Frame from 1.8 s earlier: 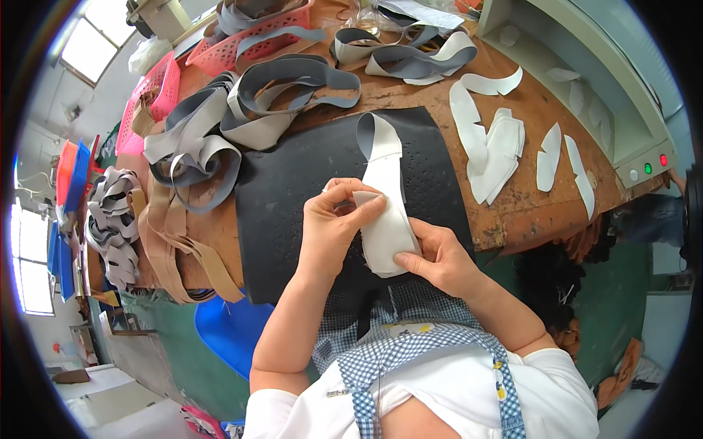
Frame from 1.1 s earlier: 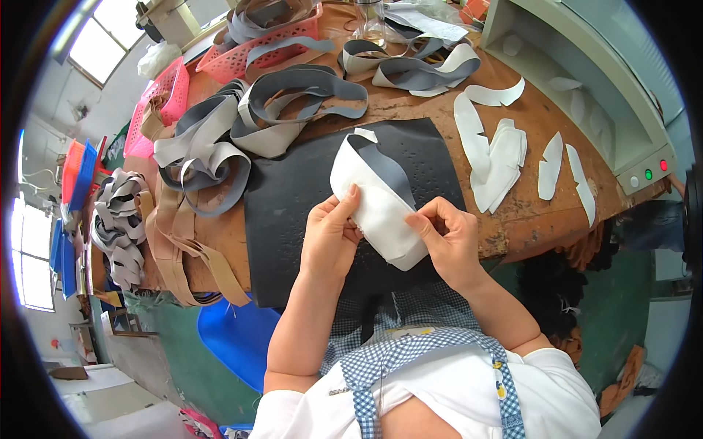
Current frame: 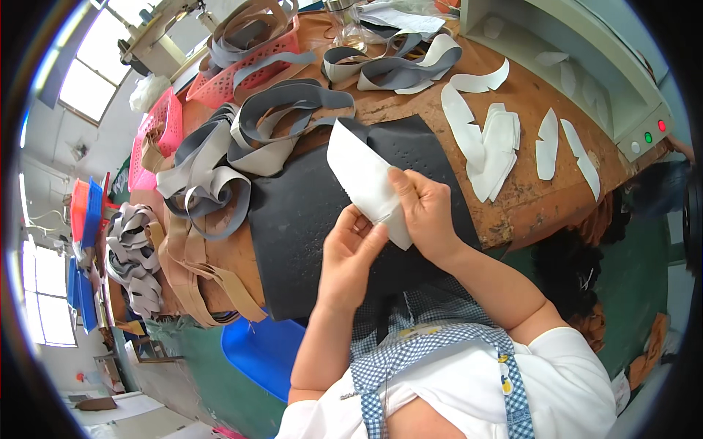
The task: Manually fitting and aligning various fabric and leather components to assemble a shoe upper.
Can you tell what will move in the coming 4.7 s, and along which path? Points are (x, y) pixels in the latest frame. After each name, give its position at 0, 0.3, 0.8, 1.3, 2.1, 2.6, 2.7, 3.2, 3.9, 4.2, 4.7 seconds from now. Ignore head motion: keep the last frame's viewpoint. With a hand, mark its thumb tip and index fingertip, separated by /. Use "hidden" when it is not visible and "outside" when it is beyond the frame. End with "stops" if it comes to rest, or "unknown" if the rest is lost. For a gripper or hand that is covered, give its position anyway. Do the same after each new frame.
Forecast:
grey and white leather loop (shoe upper): (366, 184) (363, 189) (363, 200) (391, 292) (295, 226) (296, 222) (279, 224) (296, 179) (366, 174) stops
tan lining strip: hidden hidden hidden hidden hidden hidden hidden hidden hidden (180, 254) (137, 229)
left hand: (388, 224)/(377, 202) (368, 217)/(371, 209) (358, 226)/(364, 207) (345, 315)/(377, 264) (260, 234)/(252, 206) (250, 237)/(247, 201) (238, 231)/(236, 200) (230, 225)/(213, 199) (219, 254)/(207, 256) (187, 255)/(182, 264) (121, 238)/(118, 220)
right hand: (394, 171)/(400, 202) (395, 165)/(381, 204) (381, 221)/(386, 235) (472, 178)/(408, 210) (401, 227)/(386, 211) (367, 240)/(344, 204) (370, 232)/(355, 211) (410, 130)/(399, 123) (420, 94)/(406, 84) (405, 137)/(392, 124) (326, 247)/(313, 249)

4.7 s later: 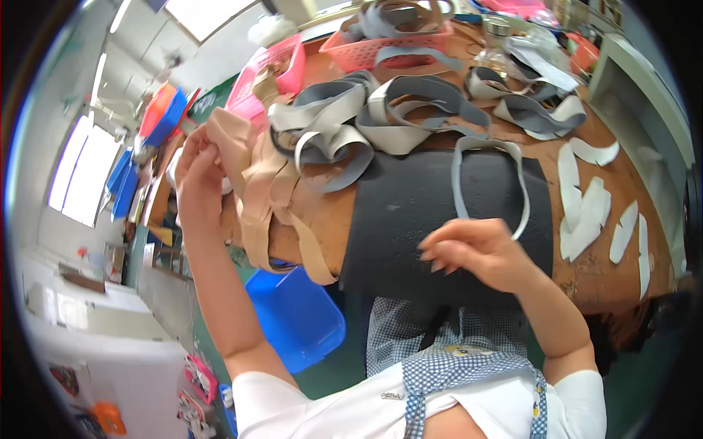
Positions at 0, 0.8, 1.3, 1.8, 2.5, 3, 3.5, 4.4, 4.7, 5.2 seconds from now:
grey and white leather loop (shoe upper): (490, 190) (490, 190) (490, 190) (490, 190) (482, 182) (480, 229) (468, 243) (468, 240) (467, 236) (471, 242)
tan lining strip: (234, 148) (449, 236) (445, 240) (441, 236) (560, 300) (470, 214) (467, 222) (464, 217) (465, 216) (470, 224)
left hand: (212, 149)/(215, 130) (412, 242)/(417, 233) (419, 269)/(411, 264) (435, 259)/(431, 269) (470, 230)/(476, 214) (469, 272)/(470, 257) (467, 269)/(464, 253) (463, 261)/(460, 245) (454, 260)/(452, 249) (452, 271)/(450, 263)
right hand: (445, 242)/(427, 239) (465, 251)/(442, 261) (456, 266)/(448, 250) (452, 266)/(443, 245) (573, 303)/(558, 293) (502, 238)/(487, 223) (489, 259)/(474, 243) (485, 261)/(471, 244) (482, 260)/(474, 239) (498, 242)/(487, 215)

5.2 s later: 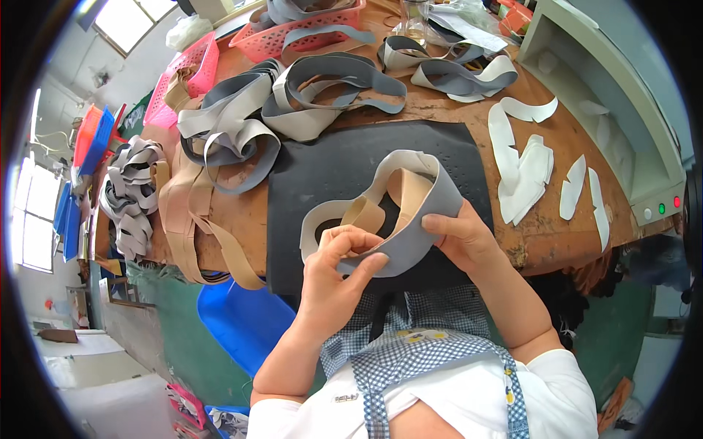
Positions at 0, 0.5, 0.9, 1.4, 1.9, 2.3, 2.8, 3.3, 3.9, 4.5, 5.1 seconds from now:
grey and white leather loop (shoe upper): (398, 223) (400, 221) (396, 221) (390, 229) (390, 235) (392, 239) (382, 249) (381, 253) (395, 210) (366, 178) (385, 191)
tan lining strip: (393, 203) (385, 206) (386, 203) (379, 214) (371, 224) (359, 233) (346, 237) (340, 239) (352, 237) (399, 162) (420, 181)
left hand: (379, 257)/(377, 248) (382, 256)/(380, 247) (379, 256)/(381, 232) (374, 254)/(375, 244) (383, 259)/(384, 246) (386, 260)/(387, 252) (393, 255)/(393, 239) (387, 244)/(391, 243) (392, 277)/(385, 270) (389, 253)/(396, 222) (352, 231)/(341, 206)
right hand: (427, 219)/(414, 191) (416, 212)/(415, 196) (401, 220)/(404, 205) (421, 208)/(414, 193) (407, 226)/(404, 205) (407, 229)/(403, 206) (403, 212)/(404, 209) (395, 219)/(403, 217) (391, 148)/(402, 133) (398, 257)/(382, 213) (406, 253)/(410, 228)

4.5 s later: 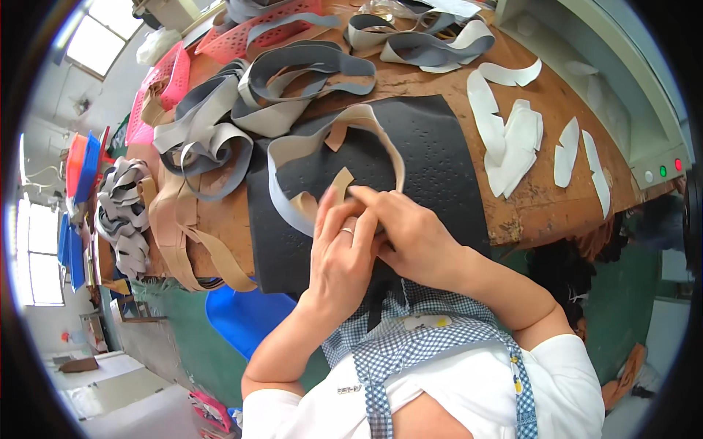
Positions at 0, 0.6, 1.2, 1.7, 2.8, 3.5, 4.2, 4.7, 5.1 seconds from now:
grey and white leather loop (shoe upper): (333, 170) (351, 182) (329, 213) (326, 215) (313, 227) (315, 230) (321, 225) stops
tan lining strip: (368, 148) (395, 164) (371, 189) (364, 183) (341, 201) (340, 207) (348, 210) stops
left hand: (371, 242)/(371, 211) (328, 226)/(318, 200) (298, 223)/(331, 217) (329, 244)/(321, 195) (325, 253)/(330, 219) (352, 271)/(344, 234) (356, 260)/(342, 226) (359, 259)/(343, 234) (360, 254)/(343, 223)
right hand: (380, 246)/(355, 204) (386, 242)/(389, 214) (382, 280)/(375, 244) (370, 264)/(381, 228) (360, 275)/(360, 238) (365, 285)/(366, 260) (367, 273)/(371, 242) (367, 264)/(376, 259) (370, 262)/(374, 258)

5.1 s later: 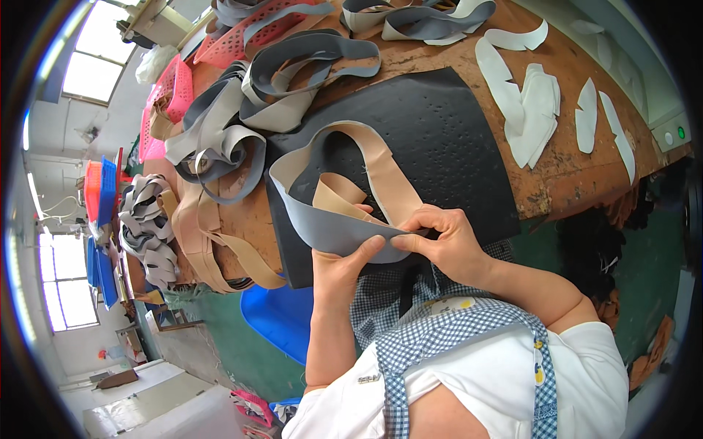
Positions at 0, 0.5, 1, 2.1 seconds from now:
grey and white leather loop (shoe upper): (342, 209) (342, 207) (351, 204) (357, 205)
tan lining strip: (371, 192) (373, 189) (382, 186) (386, 175)
left hand: (384, 240)/(364, 209) (369, 233)/(363, 226) (368, 234)/(362, 222) (363, 230)/(358, 217)
right hand: (396, 247)/(400, 243) (400, 246)/(400, 243) (403, 249)/(406, 240) (388, 234)/(387, 229)

